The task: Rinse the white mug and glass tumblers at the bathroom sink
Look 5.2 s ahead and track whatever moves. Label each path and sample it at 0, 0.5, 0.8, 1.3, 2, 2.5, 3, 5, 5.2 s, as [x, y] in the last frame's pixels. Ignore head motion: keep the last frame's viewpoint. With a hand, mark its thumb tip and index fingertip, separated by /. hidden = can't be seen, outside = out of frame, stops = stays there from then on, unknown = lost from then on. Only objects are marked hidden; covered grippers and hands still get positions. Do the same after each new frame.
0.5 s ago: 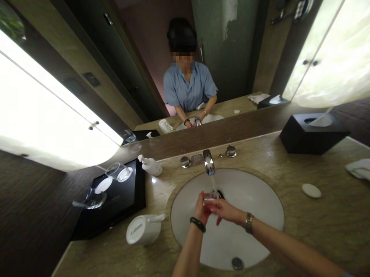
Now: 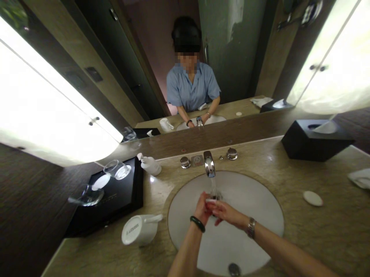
clear glass tumbler: [211, 205] [214, 200] [208, 200] [176, 259] [118, 261] [93, 269] stops
shallow clear glass dish: [91, 196] [91, 196] [91, 196] [91, 196] [86, 206] [204, 215] [216, 199] [159, 177] [159, 177]
right hand: [212, 212]/[206, 202] [215, 200]/[208, 194] [228, 207]/[218, 197] [218, 212]/[214, 210] [89, 206]/[85, 204] [210, 213]/[208, 212] [215, 193]/[219, 194] [217, 193]/[218, 190] [216, 195]/[218, 196]

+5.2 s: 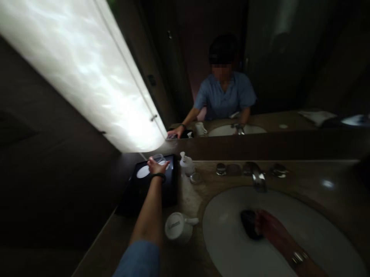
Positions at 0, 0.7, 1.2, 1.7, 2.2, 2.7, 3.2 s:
clear glass tumbler: [158, 162] [236, 215] [251, 219] [254, 219] [231, 222] outside [169, 267]
left hand: [167, 161]/[152, 156] [241, 211]/[226, 199] [254, 209]/[244, 205] [251, 204]/[253, 214] [246, 224]/[234, 214] outside/[175, 267] [179, 268]/[171, 249]
right hand: [256, 212]/[256, 213] [248, 209]/[243, 209] [256, 210]/[249, 212] [253, 234]/[251, 232] [253, 222]/[248, 224] [217, 172]/[219, 172] [216, 205]/[213, 196]

